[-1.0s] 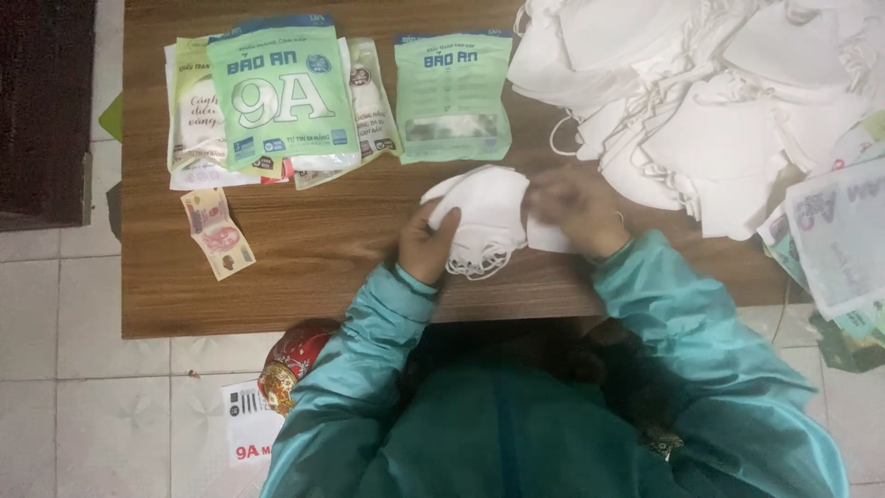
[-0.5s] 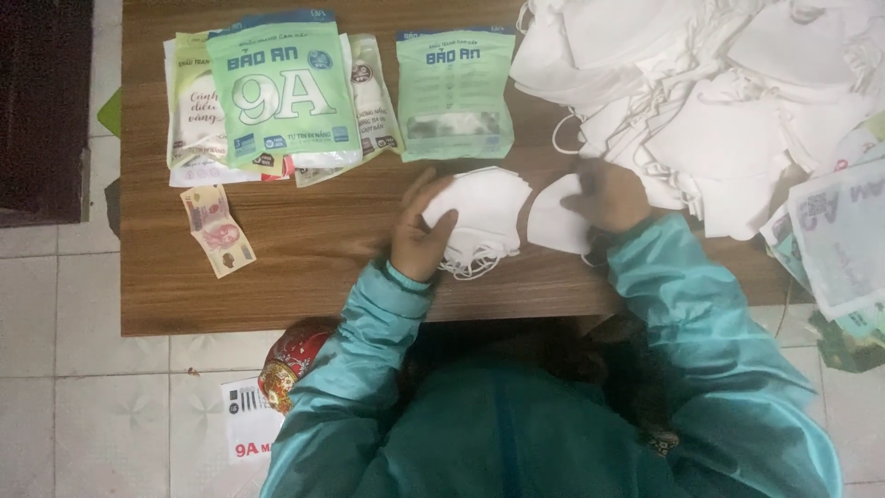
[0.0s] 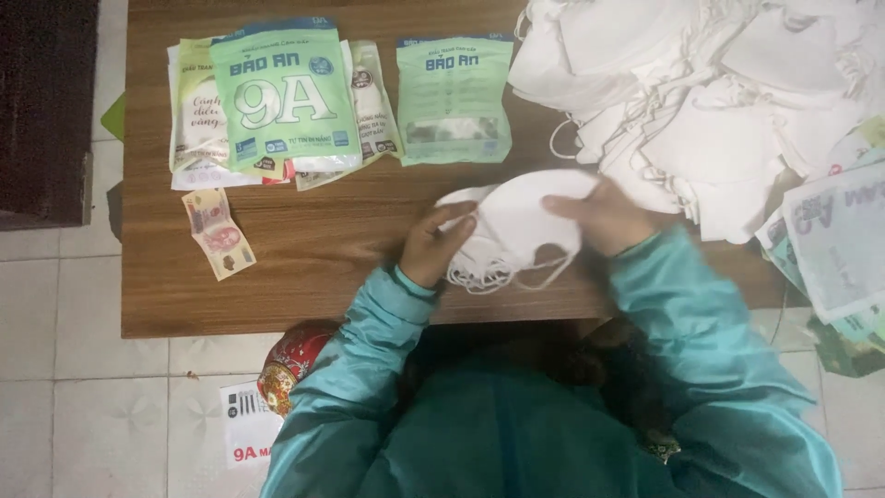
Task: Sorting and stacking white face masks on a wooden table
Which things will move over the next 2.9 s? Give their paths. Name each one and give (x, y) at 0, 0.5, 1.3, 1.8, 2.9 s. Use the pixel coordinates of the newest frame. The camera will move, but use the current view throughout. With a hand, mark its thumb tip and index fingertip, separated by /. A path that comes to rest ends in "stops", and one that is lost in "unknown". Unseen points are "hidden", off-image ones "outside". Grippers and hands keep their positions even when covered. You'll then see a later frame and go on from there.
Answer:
stack of white face masks: (473, 235) (484, 236) (490, 241) (489, 229) (494, 253)
left hand: (477, 223)/(476, 209) (458, 223)/(450, 196) (449, 214)/(473, 210) (449, 226)/(454, 194) (486, 237)/(486, 215)
right hand: (537, 208)/(542, 185) (537, 228)/(521, 173) (499, 240)/(506, 198) (484, 242)/(505, 172) (506, 237)/(515, 168)

